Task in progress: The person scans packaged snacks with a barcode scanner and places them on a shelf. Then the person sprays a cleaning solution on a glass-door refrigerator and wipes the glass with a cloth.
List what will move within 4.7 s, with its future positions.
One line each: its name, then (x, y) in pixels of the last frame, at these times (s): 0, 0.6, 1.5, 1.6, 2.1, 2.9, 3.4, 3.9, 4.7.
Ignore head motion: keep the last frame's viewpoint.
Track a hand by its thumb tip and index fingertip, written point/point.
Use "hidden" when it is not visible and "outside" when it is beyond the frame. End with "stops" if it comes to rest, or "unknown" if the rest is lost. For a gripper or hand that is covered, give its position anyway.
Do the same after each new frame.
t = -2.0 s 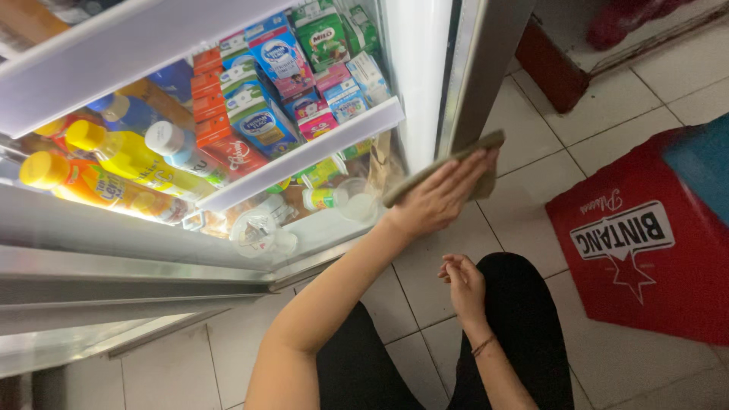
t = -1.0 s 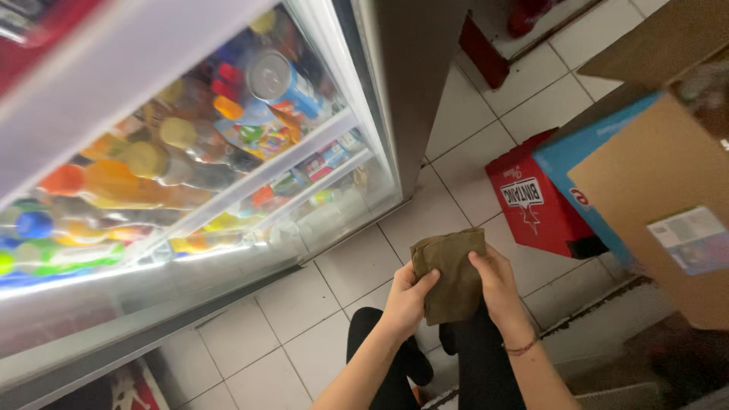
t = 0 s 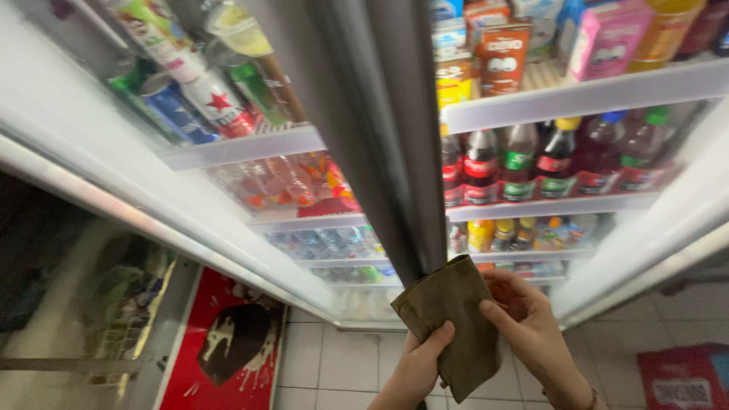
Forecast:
olive-brown folded cloth: (451, 322) (154, 6) outside outside outside (58, 151) (217, 235) (256, 232) (310, 247)
left hand: (445, 324)/(451, 306) (209, 37)/outside outside outside outside (99, 163)/(63, 130) (230, 241)/(246, 228) (266, 239)/(281, 222) (319, 254)/(338, 235)
right hand: (482, 305)/(475, 281) (328, 219)/(340, 194) (213, 123)/(248, 95) (171, 126)/(205, 101) (68, 146)/(73, 129) (157, 204)/(148, 192) (192, 228)/(190, 217) (273, 234)/(271, 227) (341, 260)/(339, 252)

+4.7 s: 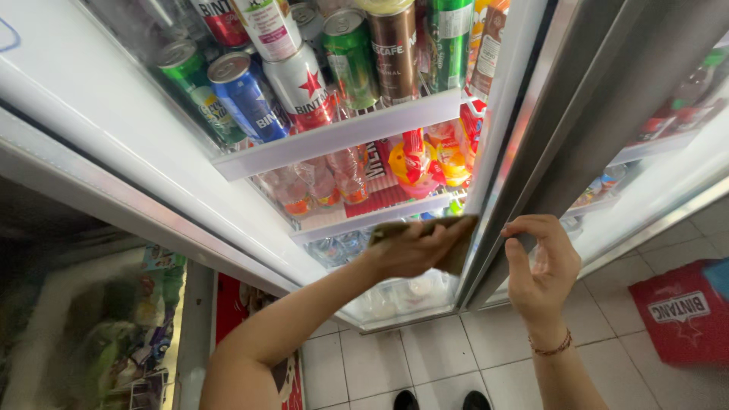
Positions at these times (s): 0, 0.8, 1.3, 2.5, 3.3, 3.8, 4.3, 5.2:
olive-brown folded cloth: (431, 238) (432, 223) (394, 283) (270, 271) (376, 319) (377, 260) (368, 266) (440, 276)
left hand: (442, 244)/(466, 217) (444, 226)/(455, 204) (402, 275)/(434, 267) (278, 269)/(280, 249) (377, 320)/(390, 311) (378, 269)/(379, 260) (380, 269)/(374, 267) (439, 276)/(452, 270)
right hand: (512, 238)/(514, 228) (487, 280)/(483, 267) (457, 300)/(451, 291) (350, 318)/(348, 310) (401, 319)/(398, 314) (424, 306)/(435, 297) (433, 300)/(444, 286) (454, 312)/(461, 299)

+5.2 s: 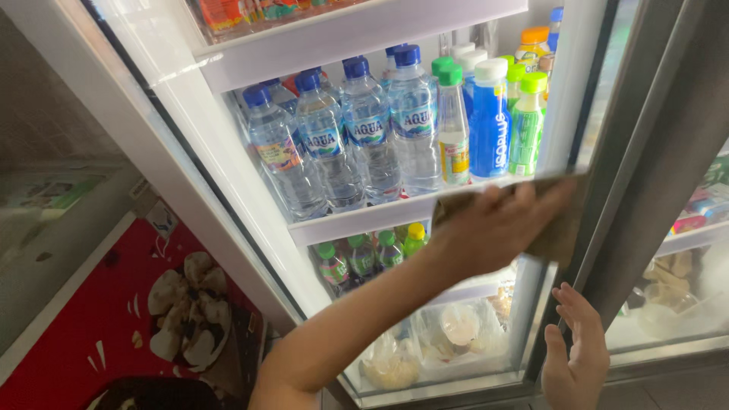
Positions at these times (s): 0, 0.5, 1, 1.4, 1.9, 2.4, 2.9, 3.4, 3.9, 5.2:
olive-brown folded cloth: (515, 219) (505, 211) (469, 371) (443, 266) (388, 353) (343, 388) (357, 379) (395, 376) (401, 402) (493, 378)
left hand: (512, 222)/(547, 192) (496, 226)/(506, 201) (483, 393)/(493, 386) (440, 285)/(448, 268) (389, 356)/(406, 343) (354, 393)/(361, 387) (360, 387)/(371, 370) (397, 383)/(406, 370) (424, 409)/(442, 400) (498, 384)/(511, 369)
right hand: (552, 324)/(568, 290) (576, 374)/(580, 348) outside/(556, 391) (497, 404)/(495, 382) outside/(460, 390) outside/(409, 403) outside outside outside outside

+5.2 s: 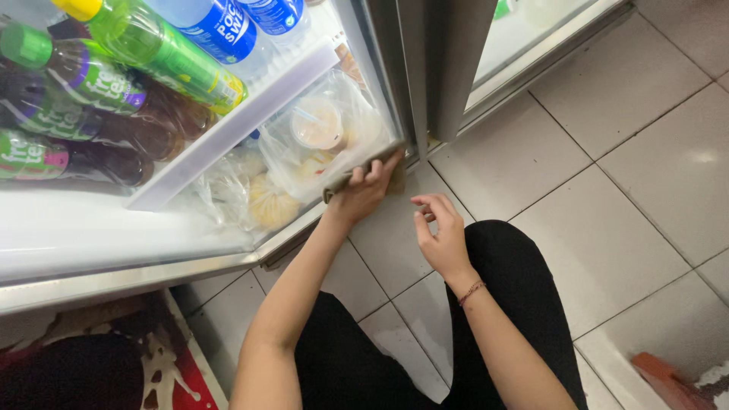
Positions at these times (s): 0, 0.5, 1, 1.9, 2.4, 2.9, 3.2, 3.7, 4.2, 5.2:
olive-brown folded cloth: (370, 173) (368, 146) (386, 204) hidden hidden hidden hidden hidden hidden hidden
left hand: (376, 177)/(386, 153) (373, 150)/(380, 125) (394, 214)/(406, 201) unknown
right hand: (419, 213)/(415, 201) (407, 213)/(405, 201) (409, 267)/(404, 244) unknown

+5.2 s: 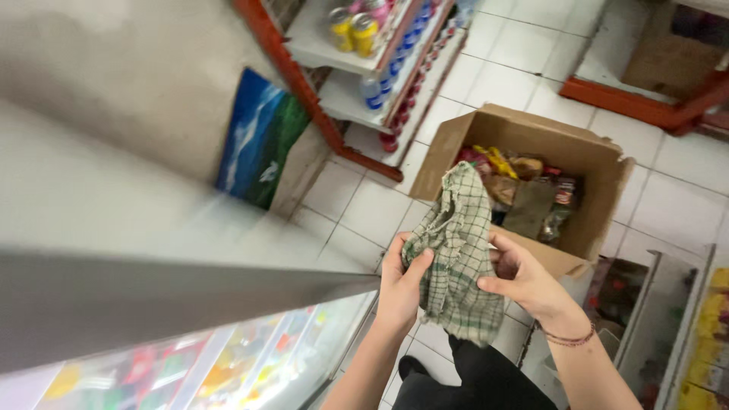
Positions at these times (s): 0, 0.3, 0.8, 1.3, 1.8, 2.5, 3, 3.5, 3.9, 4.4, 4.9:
green checkered cloth: (456, 251) (386, 337) outside hidden hidden hidden hidden hidden hidden hidden outside
left hand: (432, 249)/(430, 240) (384, 408)/(343, 350) outside unknown
right hand: (480, 281)/(469, 237) (410, 366)/(397, 310) outside outside outside unknown

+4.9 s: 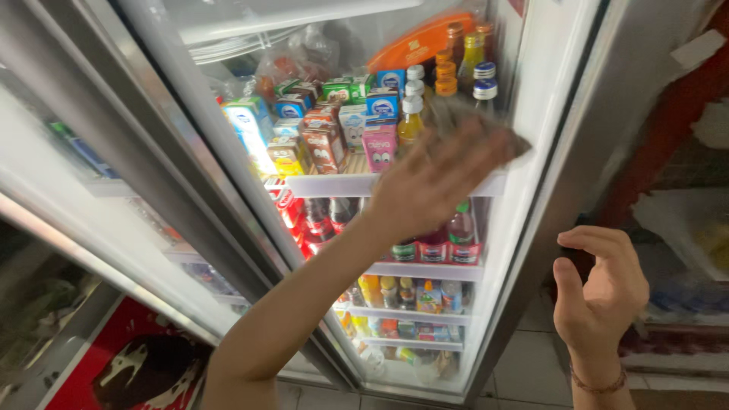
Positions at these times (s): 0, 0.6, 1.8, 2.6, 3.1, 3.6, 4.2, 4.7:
green checkered cloth: (461, 131) (326, 177) (336, 285) (435, 316) (467, 290) (489, 280) (434, 297) (383, 323)
left hand: (464, 179)/(499, 156) (329, 199)/(350, 187) (345, 296)/(356, 287) (435, 334)/(449, 332) (462, 305)/(483, 307) (490, 292)/(515, 294) (429, 320)/(444, 320) (384, 333)/(393, 335)
right hand: (562, 251)/(568, 242) (425, 261)/(428, 254) (405, 317)/(407, 310) (450, 364)/(462, 356) (469, 366)/(490, 357) (476, 368)/(497, 356) (462, 383)/(471, 373) (417, 376)/(420, 370)

